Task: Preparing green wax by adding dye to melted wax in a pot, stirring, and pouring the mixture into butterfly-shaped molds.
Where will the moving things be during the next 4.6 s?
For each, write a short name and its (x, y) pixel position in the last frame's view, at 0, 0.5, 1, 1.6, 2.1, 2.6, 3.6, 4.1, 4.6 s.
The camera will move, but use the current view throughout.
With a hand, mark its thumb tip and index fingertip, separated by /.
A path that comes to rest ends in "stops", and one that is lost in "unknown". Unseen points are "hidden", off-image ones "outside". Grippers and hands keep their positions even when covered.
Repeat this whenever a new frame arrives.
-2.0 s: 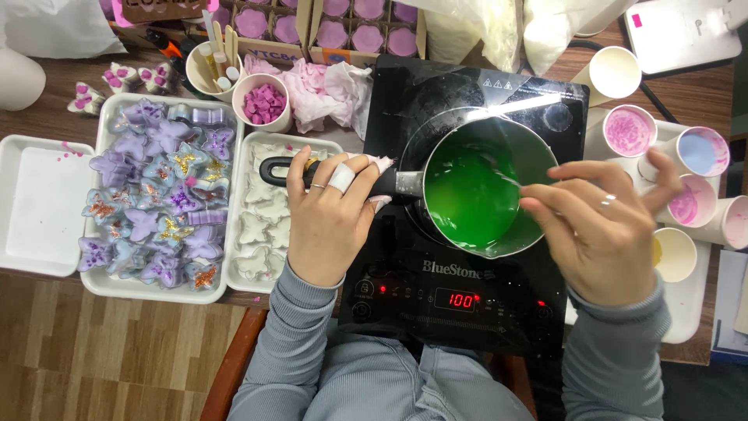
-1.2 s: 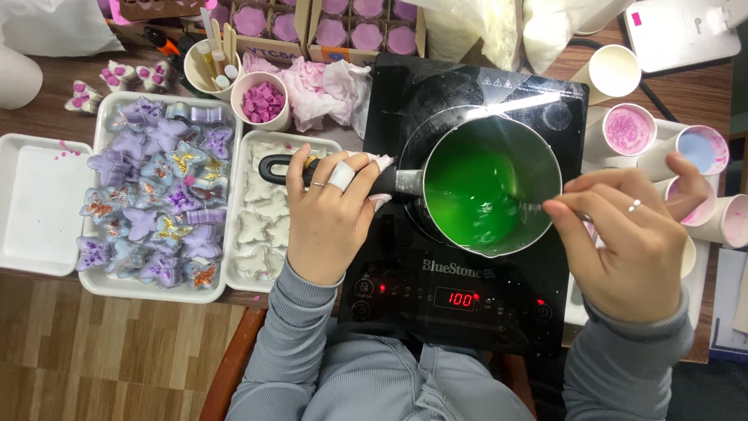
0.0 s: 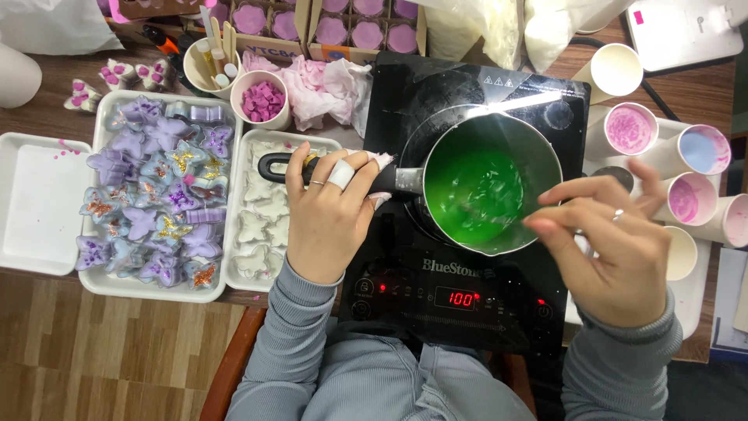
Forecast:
small long-handled metal stirring spoon: (510, 220) (511, 173) (539, 213) (512, 239) (477, 191) (519, 167) (470, 230) (488, 176) (527, 197)
right hand: (532, 217)/(537, 225) (540, 177)/(540, 180) (589, 202)/(582, 217) (544, 237)/(547, 236) (508, 208)/(507, 206) (537, 176)/(541, 175) (499, 265)/(496, 245) (499, 211)/(499, 195) (528, 210)/(542, 204)

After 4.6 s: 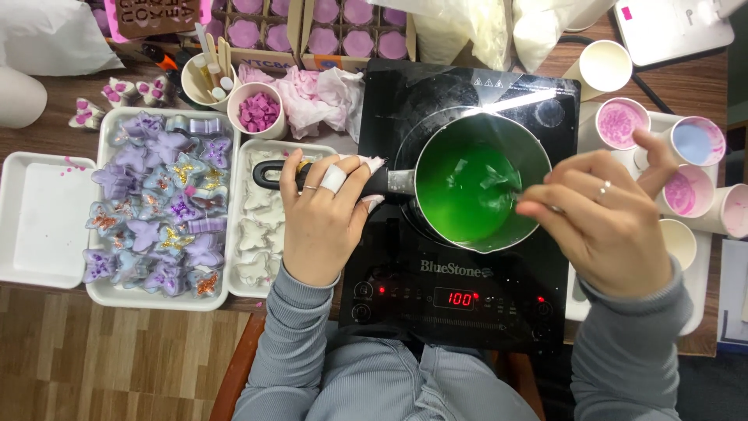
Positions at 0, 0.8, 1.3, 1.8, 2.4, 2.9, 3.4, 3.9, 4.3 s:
small long-handled metal stirring spoon: (514, 195) (502, 171) (518, 219) (473, 230) (473, 236) (476, 178) (507, 176) (515, 216) (471, 234)
right hand: (516, 208)/(529, 202) (512, 183)/(516, 182) (530, 221)/(536, 221) (503, 247)/(497, 238) (501, 258)/(497, 245) (501, 199)/(498, 189) (520, 184)/(526, 183) (532, 221)/(537, 221) (502, 264)/(498, 248)

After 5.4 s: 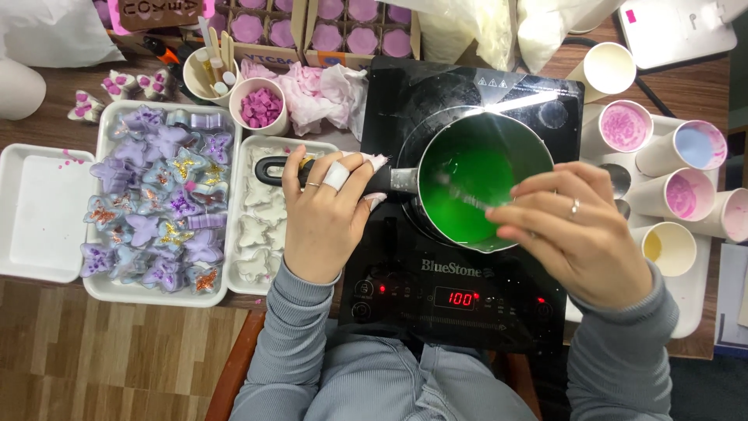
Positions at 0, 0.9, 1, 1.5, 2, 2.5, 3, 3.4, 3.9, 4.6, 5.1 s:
small long-handled metal stirring spoon: (470, 200) (484, 236) (476, 213) (478, 184) (518, 180) (489, 200) (477, 208) (470, 228) (478, 186) (491, 235) (463, 206)
right hand: (500, 236)/(494, 216) (507, 253)/(507, 244) (498, 231)/(498, 224) (502, 207)/(500, 201) (534, 183)/(539, 185) (527, 204)/(522, 206) (510, 226)/(510, 221) (499, 246)/(500, 240) (507, 198)/(501, 195) (527, 242)/(524, 237) (485, 235)/(482, 222)

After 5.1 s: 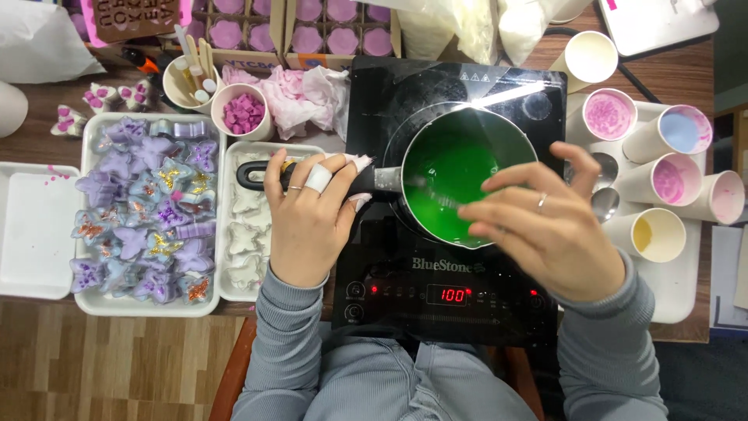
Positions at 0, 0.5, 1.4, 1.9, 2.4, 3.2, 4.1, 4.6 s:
small long-handled metal stirring spoon: (446, 202) (464, 174) (500, 225) (459, 221) (477, 198) (503, 199) (485, 208) (478, 199)
left hand: (361, 196)/(356, 163) (361, 196)/(356, 161) (362, 196)/(357, 163) (359, 197)/(356, 163) (363, 198)/(354, 164) (360, 211)/(349, 182) (390, 228)/(384, 201) (438, 267)/(428, 250)
right hand: (469, 231)/(466, 218) (478, 198)/(479, 185) (516, 232)/(521, 233) (488, 251)/(484, 237) (477, 243)/(484, 225) (522, 218)/(529, 218) (475, 256)/(488, 243) (480, 261)/(492, 239)

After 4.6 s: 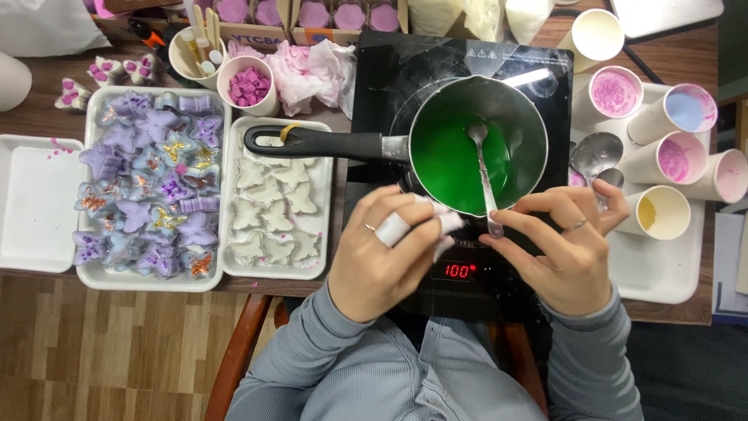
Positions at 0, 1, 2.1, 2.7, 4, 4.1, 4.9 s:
small long-handled metal stirring spoon: (485, 181) (456, 165) (465, 177) (487, 186) (552, 199) (580, 200) (589, 209)
left hand: (447, 242)/(438, 223) (509, 273)/(520, 257) (449, 246)/(443, 226) (478, 271)/(488, 237) (576, 307)/(621, 271) (599, 317)/(648, 285) (591, 287)/(624, 257)
right hand: (487, 241)/(499, 218) (533, 272)/(550, 252) (466, 229)/(466, 211) (498, 239)/(503, 230) (595, 271)/(612, 271) (622, 282)/(636, 285) (581, 256)/(601, 266)

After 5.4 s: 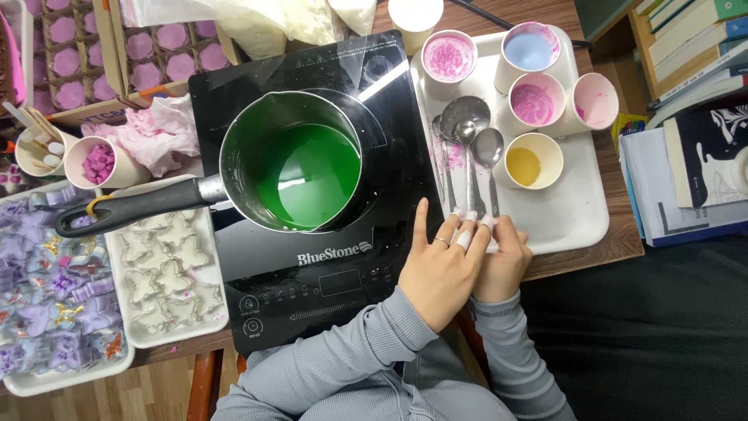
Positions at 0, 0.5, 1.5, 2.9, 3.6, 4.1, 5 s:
metal tablespoon with patterned handle: (492, 177) (492, 177) (491, 175) (314, 215) (265, 259) (194, 297) (161, 295)
left hand: (472, 253)/(482, 220) (472, 250)/(473, 220) (475, 239)/(473, 207) (342, 287)/(335, 239) (200, 316)/(177, 305) (166, 299)/(133, 280) (200, 290)/(161, 258)
right hand: (470, 227)/(483, 230) (466, 228)/(470, 222) (486, 202)/(495, 205) (396, 232)/(401, 228) (345, 287)/(336, 275) (284, 314)/(281, 295) (230, 285)/(224, 285)

